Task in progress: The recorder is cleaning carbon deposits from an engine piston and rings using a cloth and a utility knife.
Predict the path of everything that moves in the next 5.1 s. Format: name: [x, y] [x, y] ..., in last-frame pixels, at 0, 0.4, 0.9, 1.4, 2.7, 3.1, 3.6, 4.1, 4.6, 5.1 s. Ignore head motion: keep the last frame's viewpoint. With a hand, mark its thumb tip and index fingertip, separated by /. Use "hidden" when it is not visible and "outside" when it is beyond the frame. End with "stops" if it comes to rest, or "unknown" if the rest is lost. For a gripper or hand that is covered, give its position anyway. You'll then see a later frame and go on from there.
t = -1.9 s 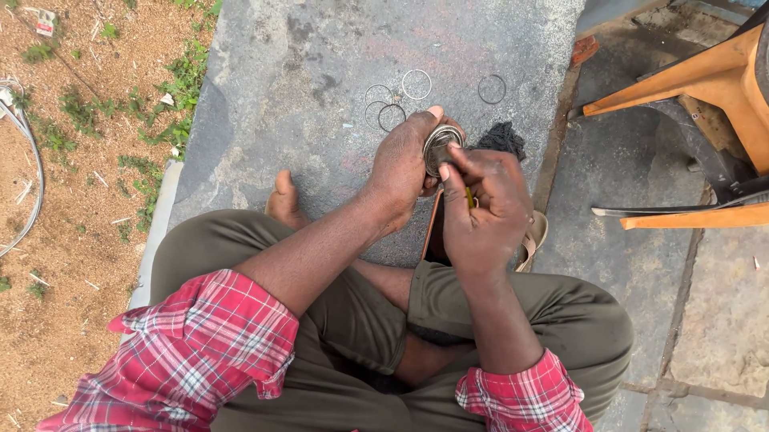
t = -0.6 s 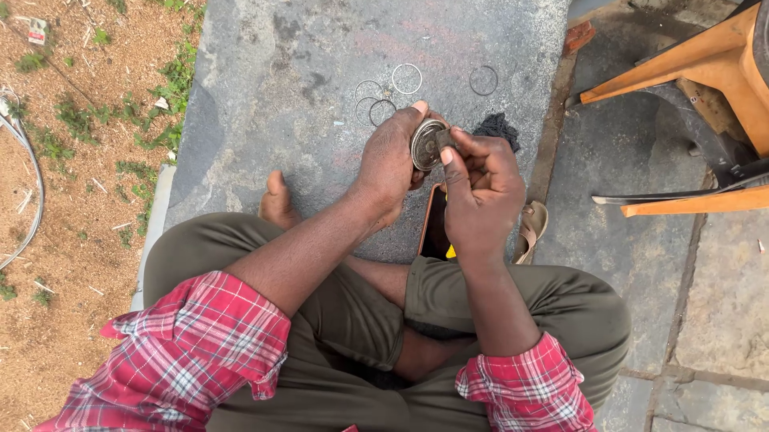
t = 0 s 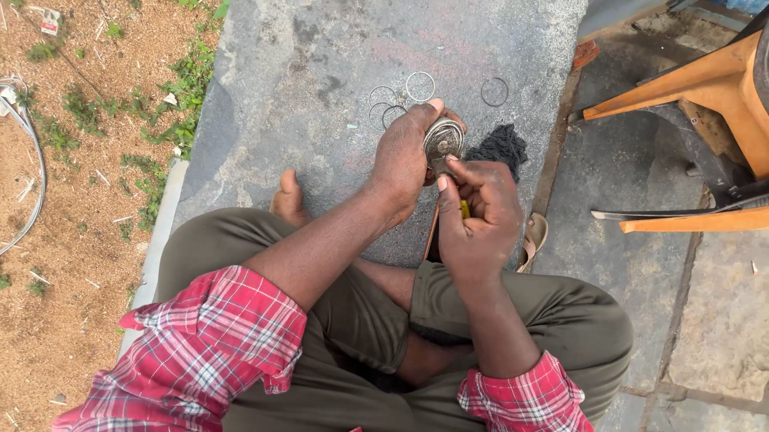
yellow utility knife: [464, 209] [470, 208] [460, 228] [454, 219] [454, 233] [460, 211] [464, 217] [467, 252] [478, 205] [480, 200]
left hand: [430, 105]/[457, 129] [428, 102]/[452, 127] [430, 101]/[454, 125] [430, 100]/[458, 126] [444, 114]/[469, 137] [441, 117]/[467, 137] [441, 118]/[465, 137] [449, 122]/[464, 144] stops
right hand: [445, 181]/[452, 167] [449, 178]/[455, 164] [446, 180]/[452, 166] [455, 174]/[464, 159] [465, 160]/[476, 152] [470, 156]/[478, 145] [470, 157]/[479, 146] [461, 168]/[468, 154] [461, 169]/[469, 160] [460, 165]/[465, 162]

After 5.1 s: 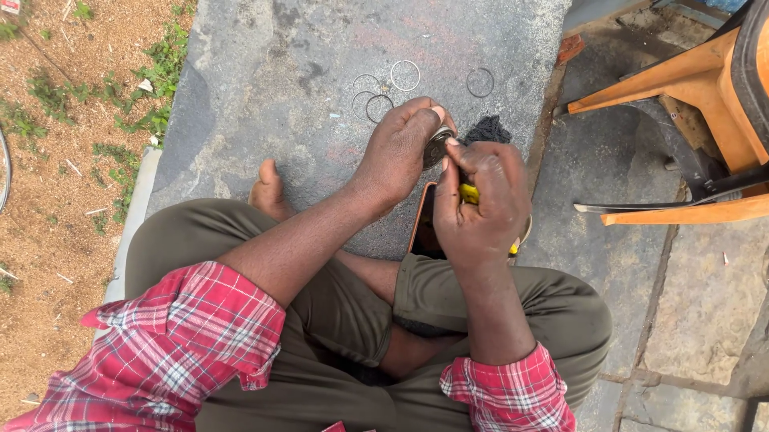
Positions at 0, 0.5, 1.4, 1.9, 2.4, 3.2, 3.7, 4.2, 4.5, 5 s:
round metal engine piston: [436, 146] [430, 149] [424, 145] [427, 143] [425, 144] [429, 154] [429, 150] [429, 146] [430, 148] [424, 129]
yellow utility knife: [470, 193] [473, 186] [470, 186] [474, 180] [475, 182] [474, 185] [475, 182] [467, 183] [461, 191] [452, 192]
left hand: [435, 111]/[450, 137] [426, 117]/[440, 140] [420, 106]/[442, 131] [420, 106]/[442, 129] [422, 105]/[443, 131] [435, 117]/[436, 148] [436, 115]/[434, 143] [433, 109]/[435, 140] [432, 112]/[436, 139] [412, 92]/[442, 111]
right hand: [449, 156]/[455, 154] [451, 153]/[457, 147] [447, 152]/[453, 148] [452, 146]/[461, 138] [450, 148]/[458, 135] [447, 159]/[454, 157] [447, 149]/[456, 148] [440, 156]/[452, 158] [432, 160]/[444, 163] [428, 159]/[441, 164]

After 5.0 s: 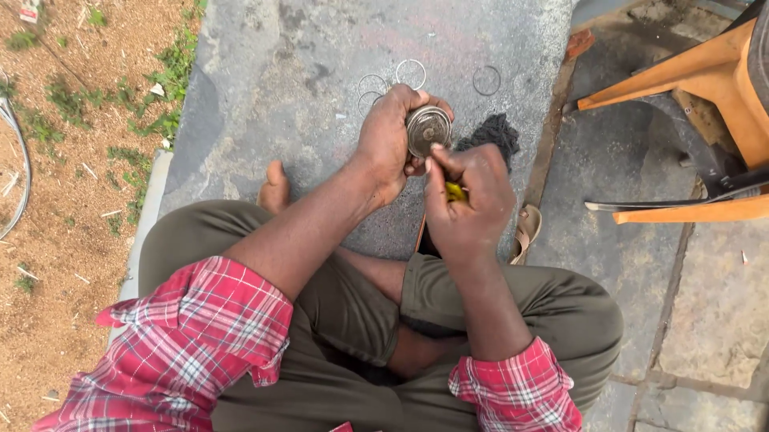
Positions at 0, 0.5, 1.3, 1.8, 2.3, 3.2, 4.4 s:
yellow utility knife: [455, 192] [456, 194] [453, 211] [449, 219] [446, 229] [440, 235] [430, 246]
left hand: [415, 95]/[445, 113] [413, 91]/[443, 106] [424, 96]/[450, 117] [426, 103]/[450, 119] [433, 103]/[451, 113] [430, 111]/[452, 112] [425, 107]/[448, 112]
right hand: [431, 160]/[444, 165] [434, 165]/[441, 158] [456, 146]/[462, 136] [460, 147]/[476, 144] [462, 148]/[468, 156] [460, 153]/[465, 157] [441, 171]/[450, 174]

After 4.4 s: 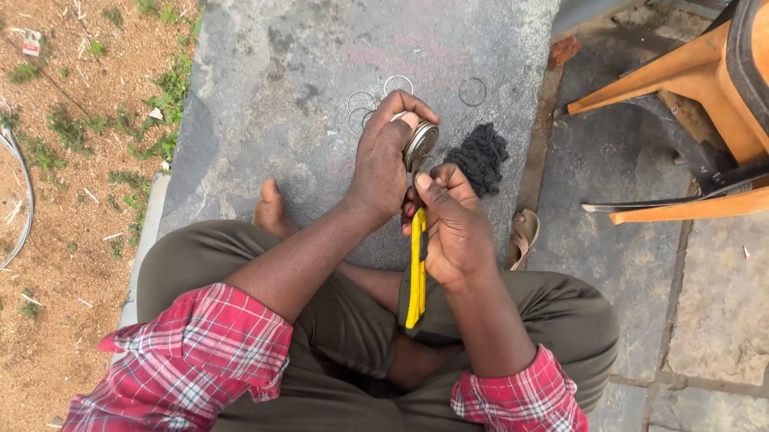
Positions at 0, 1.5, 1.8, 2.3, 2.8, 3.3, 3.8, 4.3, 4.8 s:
round metal engine piston: [418, 143] [429, 144] [431, 144] [429, 149] [430, 153] stops
yellow utility knife: [417, 254] [466, 208] [472, 193] [474, 190] [466, 191] [467, 194] [465, 198] [463, 202] [468, 199]
left hand: [405, 119]/[429, 123] [422, 92]/[451, 128] [418, 103]/[450, 126] [425, 100]/[445, 136] [431, 103]/[443, 123] [437, 113]/[450, 148] [430, 113]/[453, 136] [439, 118]/[441, 149] [433, 118]/[433, 150]
right hand: [425, 180]/[434, 182] [470, 159]/[478, 150] [445, 161]/[455, 146] [447, 155]/[457, 140] [441, 156]/[450, 143] [446, 155]/[456, 143] [447, 159]/[453, 149] [440, 162]/[446, 155] [445, 163]/[454, 164]

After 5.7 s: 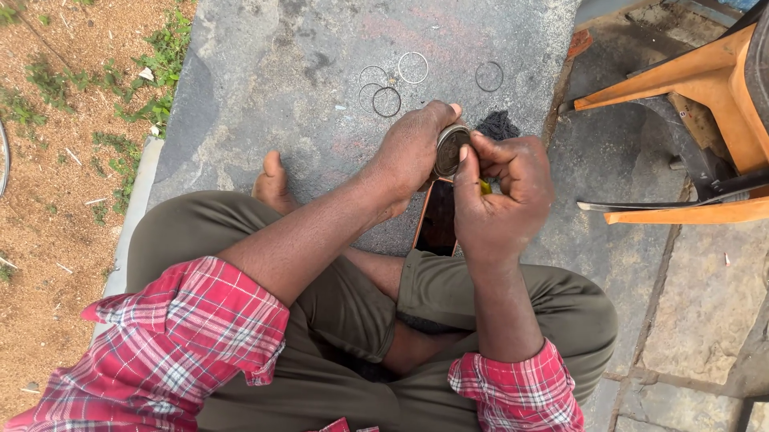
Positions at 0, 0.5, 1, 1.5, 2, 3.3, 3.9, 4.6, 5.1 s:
yellow utility knife: [484, 187] [481, 185] [488, 185] [493, 185] [493, 188] [494, 222] [452, 238] [455, 238] [466, 219]
left hand: [450, 108]/[461, 143] [450, 114]/[450, 141] [447, 116]/[448, 144] [460, 122]/[453, 159] [458, 124]/[458, 159] [448, 127]/[494, 132] [448, 113]/[477, 130] [443, 113]/[473, 131] [441, 116]/[468, 133]
right hand: [467, 149]/[476, 150] [457, 152]/[468, 152] [454, 155]/[465, 152] [466, 152]/[477, 152] [469, 148]/[481, 149] [519, 146]/[534, 141] [451, 156]/[461, 154] [459, 153]/[471, 150] [459, 152]/[468, 149]

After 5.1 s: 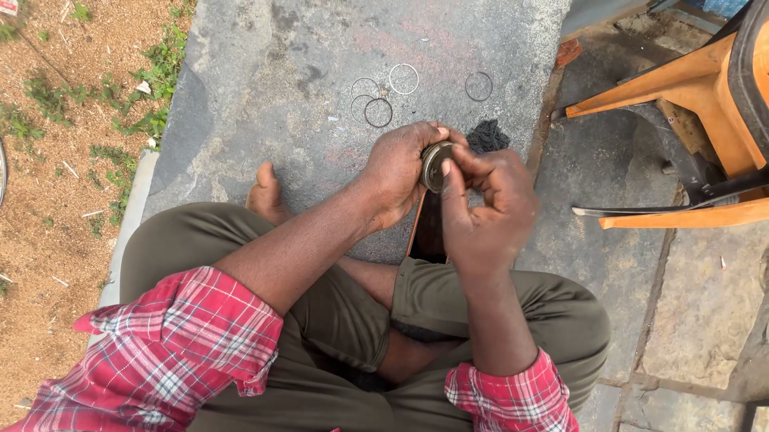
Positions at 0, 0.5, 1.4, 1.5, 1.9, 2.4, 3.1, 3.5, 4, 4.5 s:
round metal engine piston: [437, 166] [436, 163] [439, 161] [439, 167] [435, 180] [433, 146] [430, 139] [430, 142] [443, 148] [444, 157]
yellow utility knife: [458, 227] [470, 208] [444, 251] [484, 189] [524, 218] [492, 189] [452, 181] [436, 234] [443, 221] [464, 213]
left hand: [433, 127]/[460, 144] [430, 124]/[456, 141] [432, 125]/[457, 140] [438, 129]/[462, 146] [443, 142]/[456, 161] [426, 108]/[448, 123] [412, 104]/[442, 113] [416, 107]/[441, 114] [432, 117]/[459, 119] [442, 138]/[472, 122]
right hand: [450, 163]/[458, 160] [449, 172]/[458, 169] [444, 174]/[452, 166] [454, 163]/[461, 159] [445, 167]/[448, 166] [464, 164]/[467, 158] [450, 166]/[456, 160] [440, 172]/[449, 168] [466, 153]/[480, 145] [475, 147]/[495, 122]

